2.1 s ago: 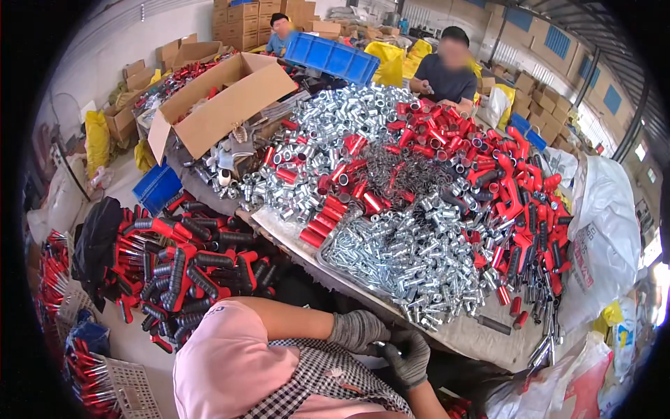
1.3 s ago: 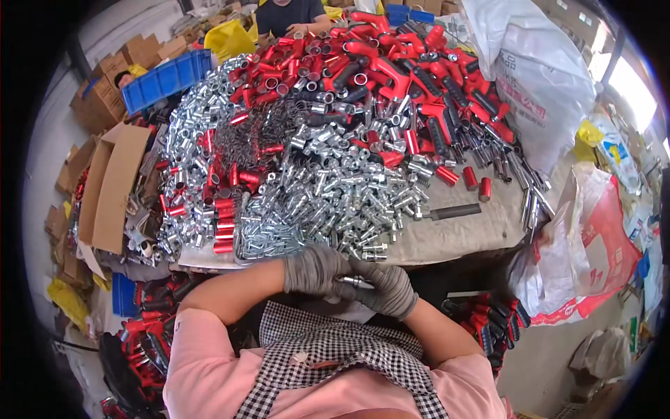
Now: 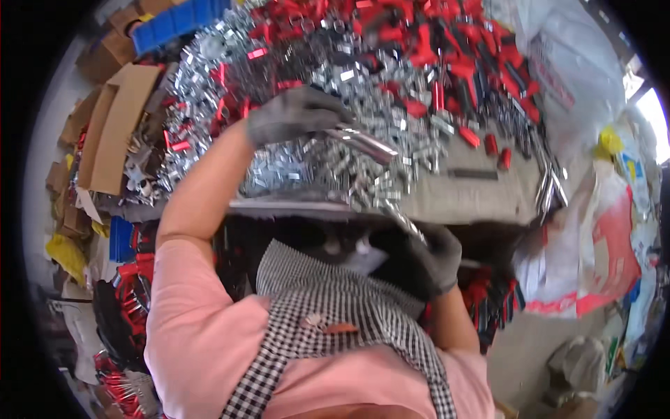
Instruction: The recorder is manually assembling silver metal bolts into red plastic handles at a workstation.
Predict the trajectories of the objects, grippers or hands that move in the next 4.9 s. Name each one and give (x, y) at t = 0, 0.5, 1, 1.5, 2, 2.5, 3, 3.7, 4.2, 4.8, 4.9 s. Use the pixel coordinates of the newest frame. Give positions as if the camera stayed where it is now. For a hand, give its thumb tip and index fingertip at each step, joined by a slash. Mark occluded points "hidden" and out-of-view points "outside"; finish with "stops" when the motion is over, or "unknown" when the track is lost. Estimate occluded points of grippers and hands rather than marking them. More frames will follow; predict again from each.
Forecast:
silver metal inner bolt: (405, 224) (365, 234) hidden hidden hidden hidden hidden hidden hidden hidden hidden
chrome slotted tube: (363, 144) (305, 213) (317, 252) (348, 213) (345, 217) (324, 229) (321, 235) (330, 244) (332, 244) (344, 234) (353, 230)
left hand: (336, 124)/(347, 123) (277, 196)/(290, 195) (303, 231)/(314, 243) (292, 160)/(294, 151) (282, 162)/(287, 145) (306, 222)/(304, 217) (300, 223)/(301, 221) (311, 246)/(314, 236) (318, 252)/(316, 231) (337, 245)/(336, 223) (345, 238)/(345, 220)
right hand: (410, 242)/(417, 227) (368, 251)/(373, 233) (320, 274)/(333, 231) (348, 233)/(356, 216) (350, 237)/(354, 219) (324, 244)/(329, 224) (315, 249)/(328, 219) (328, 256)/(330, 229) (349, 261)/(349, 224) (359, 261)/(356, 227) (366, 257)/(363, 226)

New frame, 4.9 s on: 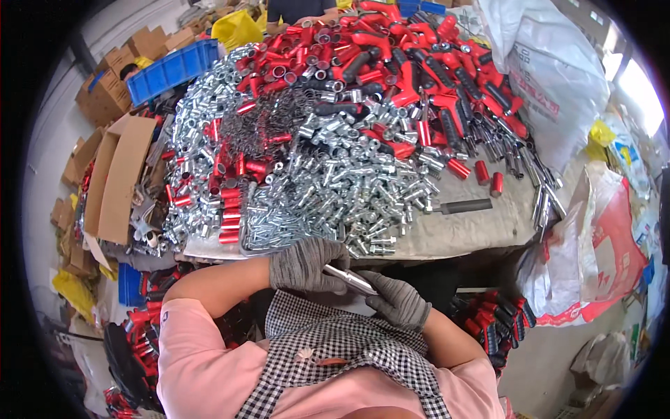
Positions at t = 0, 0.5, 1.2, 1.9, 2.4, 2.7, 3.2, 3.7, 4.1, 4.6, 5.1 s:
chrome slotted tube: (350, 279) (426, 200) (427, 186) (443, 199) (442, 190) (443, 194) (344, 270) (312, 279) (316, 299) (307, 309) hidden
red metal sleeve: hidden hidden hidden hidden hidden (375, 117) (290, 212) (279, 238) (300, 265) (309, 269) (320, 287)
left hand: (342, 289)/(341, 270) (398, 141)/(392, 135) (402, 253)/(394, 243) (414, 249)/(405, 246) (388, 134)/(393, 124) (365, 114)/(381, 101) (270, 210)/(288, 180) (265, 242)/(281, 212) (284, 272)/(303, 238) (305, 285)/(317, 259) (334, 307)/(337, 282)
right hand: (365, 302)/(359, 273) (426, 231)/(430, 209) (425, 226)/(425, 209) (436, 214)/(438, 197) (436, 217)/(440, 201) (438, 220)/(439, 205) (361, 303)/(351, 276) (337, 306)/(325, 288) (328, 307)/(313, 296) (313, 316)/(303, 308) (324, 290)/(307, 269)

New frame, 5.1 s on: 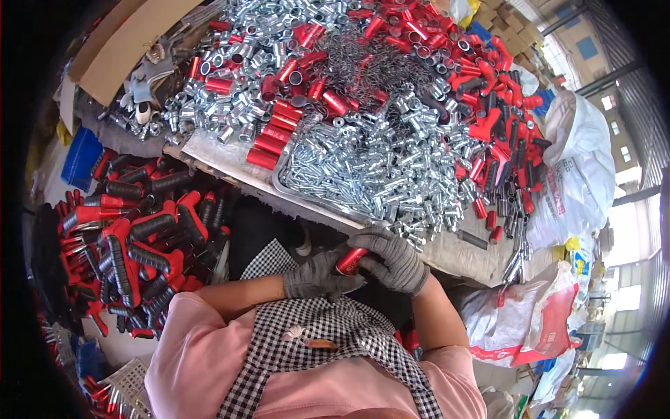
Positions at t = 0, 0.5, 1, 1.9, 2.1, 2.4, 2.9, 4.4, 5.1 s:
red metal sleeve: (352, 260) (336, 232) (339, 239) (340, 226) (351, 242) (362, 257) (358, 249) (331, 256) (360, 273)
small dark coil spring: hidden hidden hidden hidden (384, 243) (382, 244) (379, 246) (360, 251) hidden
red and black pistol-grip handle: (454, 166) (454, 166) (454, 166) (454, 166) (454, 166) (454, 166) (454, 166) (479, 147) (413, 293)
left hand: (358, 285)/(358, 258) (344, 261)/(348, 231) (344, 268)/(348, 234) (351, 252)/(348, 227) (358, 262)/(359, 232) (363, 274)/(374, 246) (361, 266)/(377, 239) (338, 277)/(332, 253) (337, 280)/(342, 259)
right hand: (361, 266)/(355, 240) (381, 128)/(386, 113) (370, 115)/(378, 107) (425, 151)/(427, 143) (391, 246)/(391, 233) (398, 258)/(396, 248) (456, 163)/(463, 167) (484, 141)/(484, 136) (401, 304)/(395, 275)

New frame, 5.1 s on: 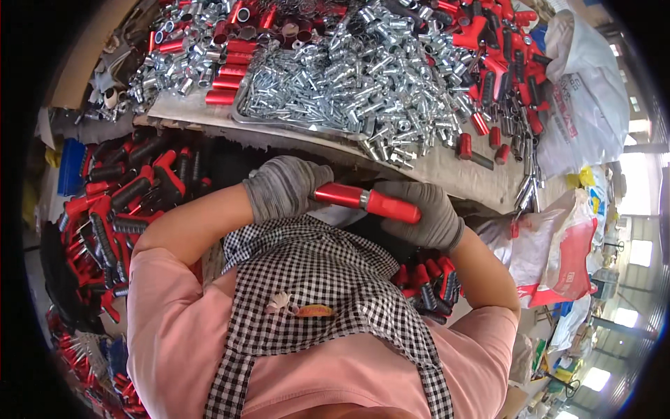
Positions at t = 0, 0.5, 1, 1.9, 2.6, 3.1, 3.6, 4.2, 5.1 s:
chrome slotted tube: hidden hidden hidden (271, 115) (260, 116) (272, 167) (285, 149) (287, 109) (247, 123)
red metal sleeve: (339, 195) (336, 202) (333, 206) (339, 162) (343, 172) (338, 196) (348, 194) (342, 166) (315, 187)
red and black pistol-grip handle: (395, 208) (379, 215) (373, 222) (358, 229) (372, 226) (380, 217) (377, 241) (362, 229) (344, 232)
left hand: (317, 207)/(322, 184) (309, 211)/(312, 194) (314, 217)/(313, 201) (307, 149)/(318, 128) (301, 166)/(317, 147) (313, 194)/(310, 183) (323, 177)/(322, 164) (325, 138)/(335, 120) (267, 145)/(287, 158)
right hand: (390, 227)/(378, 192) (370, 231)/(359, 209) (369, 229)/(361, 198) (378, 202)/(350, 182) (373, 204)/(348, 183) (367, 224)/(365, 203) (374, 230)/(365, 204) (370, 209)/(349, 191) (314, 220)/(292, 180)

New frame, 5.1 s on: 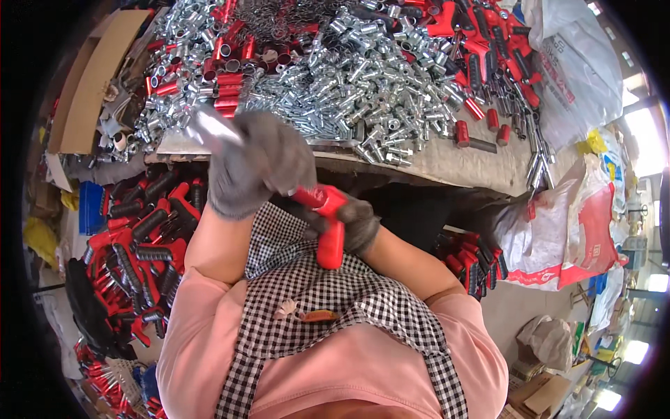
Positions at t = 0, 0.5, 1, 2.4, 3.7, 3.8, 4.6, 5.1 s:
chrome slotted tube: (236, 147) (309, 191) (303, 184) (317, 188) (320, 204) (321, 205) (294, 188) (276, 178)
red and black pistol-grip handle: (330, 230) (273, 242) (267, 241) (278, 231) (263, 217) (263, 215) (276, 223) (348, 206)
silver metal nozzle bolt: hidden hidden hidden (322, 181) (361, 192) (360, 192) (238, 183) (214, 151)
silver ribbed metal cap: hidden hidden hidden hidden (344, 196) (338, 196) (242, 184) (228, 157)
left hand: (237, 160)/(265, 170) (323, 213)/(318, 190) (310, 189)/(320, 173) (325, 197)/(330, 177) (337, 222)/(333, 193) (339, 222)/(335, 194) (288, 190)/(281, 191) (235, 155)/(264, 154)
right hand: (315, 228)/(293, 194) (364, 170)/(369, 149) (375, 169)/(376, 152) (454, 107)/(465, 94) (354, 205)/(347, 158) (340, 205)/(331, 160) (335, 209)/(326, 195) (357, 237)/(345, 207)

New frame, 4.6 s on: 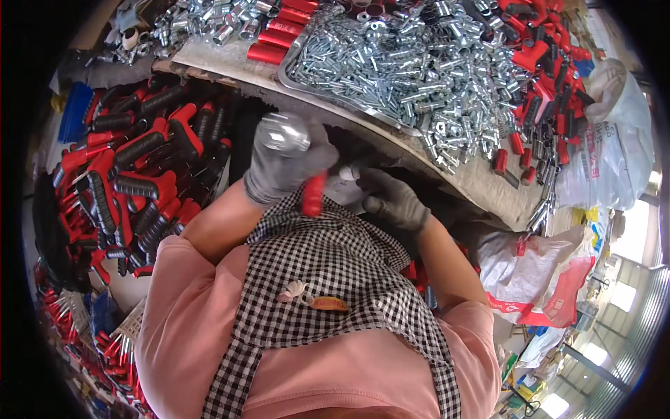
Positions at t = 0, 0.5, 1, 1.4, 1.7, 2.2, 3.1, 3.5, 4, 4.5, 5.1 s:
chrome slotted tube: (334, 156) (319, 137) hidden hidden hidden hidden hidden (353, 182) (427, 283) (459, 357) hidden
red metal sleeve: hidden (363, 173) hidden hidden hidden hidden hidden (364, 206) (423, 309) (449, 374) hidden
red and black pistol-grip handle: (313, 195) (393, 199) (381, 209) (369, 204) hidden hidden hidden (381, 239) (418, 331) (432, 397) (405, 333)
silver metal nozzle bolt: (278, 133) (251, 81) hidden hidden hidden hidden hidden hidden (441, 257) (469, 343) hidden
silver ribbed metal cap: (284, 135) (267, 94) hidden hidden hidden hidden hidden hidden hidden (465, 347) hidden
left hand: (341, 163)/(329, 159) (284, 96)/(321, 108) (387, 162)/(398, 165) (360, 171)/(364, 163) (355, 177)/(359, 175) (358, 194)/(360, 176) (350, 205)/(354, 200) (349, 184)/(349, 174) (461, 328)/(439, 313) (448, 259)/(457, 241) (405, 264)/(407, 249)
right hand: (370, 192)/(358, 170) (384, 228)/(371, 189) (378, 205)/(375, 197) (363, 184)/(364, 175) (348, 152)/(350, 142) (330, 167)/(327, 152) (336, 167)/(340, 156) (392, 247)/(396, 221) (421, 300)/(399, 273) (431, 395)/(443, 388) (423, 330)/(417, 334)

